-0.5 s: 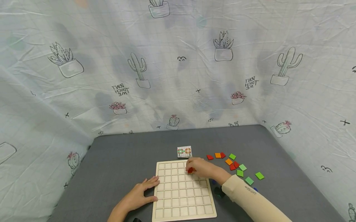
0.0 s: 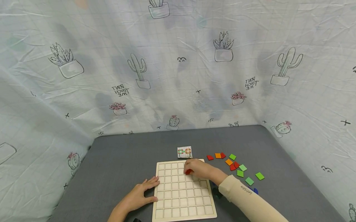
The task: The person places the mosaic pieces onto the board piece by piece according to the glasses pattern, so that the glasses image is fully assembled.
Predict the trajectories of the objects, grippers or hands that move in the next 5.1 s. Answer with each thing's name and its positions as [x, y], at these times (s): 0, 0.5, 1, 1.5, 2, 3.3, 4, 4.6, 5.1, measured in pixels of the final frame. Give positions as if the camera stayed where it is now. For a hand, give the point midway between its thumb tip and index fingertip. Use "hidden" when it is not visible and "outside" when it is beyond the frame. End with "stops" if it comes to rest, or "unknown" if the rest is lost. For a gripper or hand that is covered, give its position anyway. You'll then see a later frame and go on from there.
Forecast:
right hand: [184, 176] [184, 176] [185, 175] [185, 175] [185, 174] [186, 174] [193, 170] [209, 167] [226, 162]

